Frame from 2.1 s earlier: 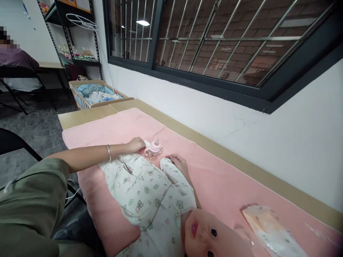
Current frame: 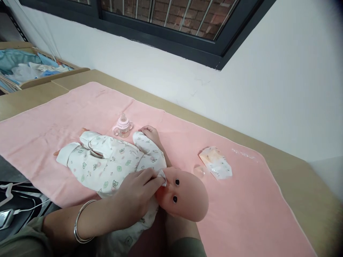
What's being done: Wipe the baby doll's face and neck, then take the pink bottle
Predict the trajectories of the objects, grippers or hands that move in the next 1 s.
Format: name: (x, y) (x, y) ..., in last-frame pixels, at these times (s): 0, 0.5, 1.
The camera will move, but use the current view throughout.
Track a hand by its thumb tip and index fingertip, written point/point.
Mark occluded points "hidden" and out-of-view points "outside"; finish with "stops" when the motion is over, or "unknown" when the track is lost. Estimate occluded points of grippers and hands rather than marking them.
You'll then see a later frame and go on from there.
white wipe: (162, 177) (161, 184) (102, 131)
left hand: (146, 184)/(164, 183) (144, 191)/(159, 199) (99, 134)/(106, 131)

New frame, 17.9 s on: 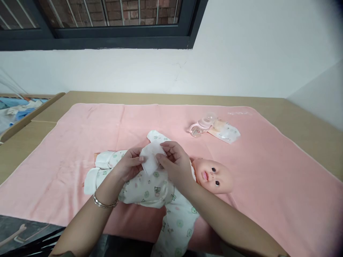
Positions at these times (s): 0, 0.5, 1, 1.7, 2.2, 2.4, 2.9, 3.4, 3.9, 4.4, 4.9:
white wipe: (152, 157) (154, 160) (153, 152) (153, 156) (152, 156) (150, 156) (148, 157) (148, 160) (153, 157) (152, 165) (151, 165)
right hand: (158, 154)/(159, 147) (157, 155)/(158, 147) (155, 160)/(153, 151) (152, 159)/(148, 151) (152, 159)/(148, 153) (152, 159)/(148, 153) (151, 159)/(147, 153) (152, 157)/(147, 157) (157, 152)/(155, 156) (155, 160)/(153, 166) (156, 159)/(153, 164)

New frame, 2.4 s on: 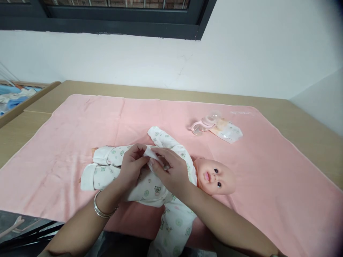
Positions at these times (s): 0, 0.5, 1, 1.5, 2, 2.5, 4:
white wipe: (151, 154) (148, 155) (148, 158) (154, 155) (153, 163) (152, 163) (150, 158)
left hand: (152, 159)/(149, 153) (150, 154)/(146, 149) (153, 154)/(145, 149) (156, 157)/(144, 156) (157, 158)/(154, 156) (156, 155)/(153, 159) (149, 148)/(144, 150)
right hand: (153, 157)/(149, 151) (152, 158)/(148, 151) (153, 156)/(148, 155) (159, 150)/(156, 154) (157, 159)/(154, 164) (158, 157)/(154, 162) (154, 156)/(153, 156)

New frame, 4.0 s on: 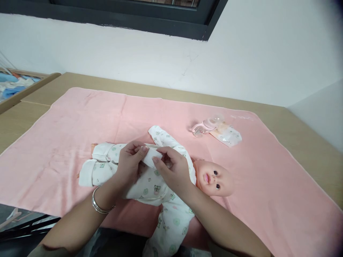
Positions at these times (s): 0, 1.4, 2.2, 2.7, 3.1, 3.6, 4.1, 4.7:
white wipe: (152, 157) (164, 162) (162, 155) (157, 155) (154, 159) (154, 165) (158, 163) (199, 217)
left hand: (151, 146)/(145, 149) (157, 161)/(156, 164) (158, 152)/(152, 162) (162, 155)/(158, 163) (161, 157)/(156, 165) (158, 157)/(157, 170) (162, 160)/(154, 173) (190, 224)/(160, 231)
right hand: (156, 155)/(155, 155) (169, 149)/(169, 155) (167, 148)/(164, 153) (164, 147)/(161, 153) (159, 152)/(164, 165) (158, 155)/(161, 171) (160, 155)/(159, 169) unknown

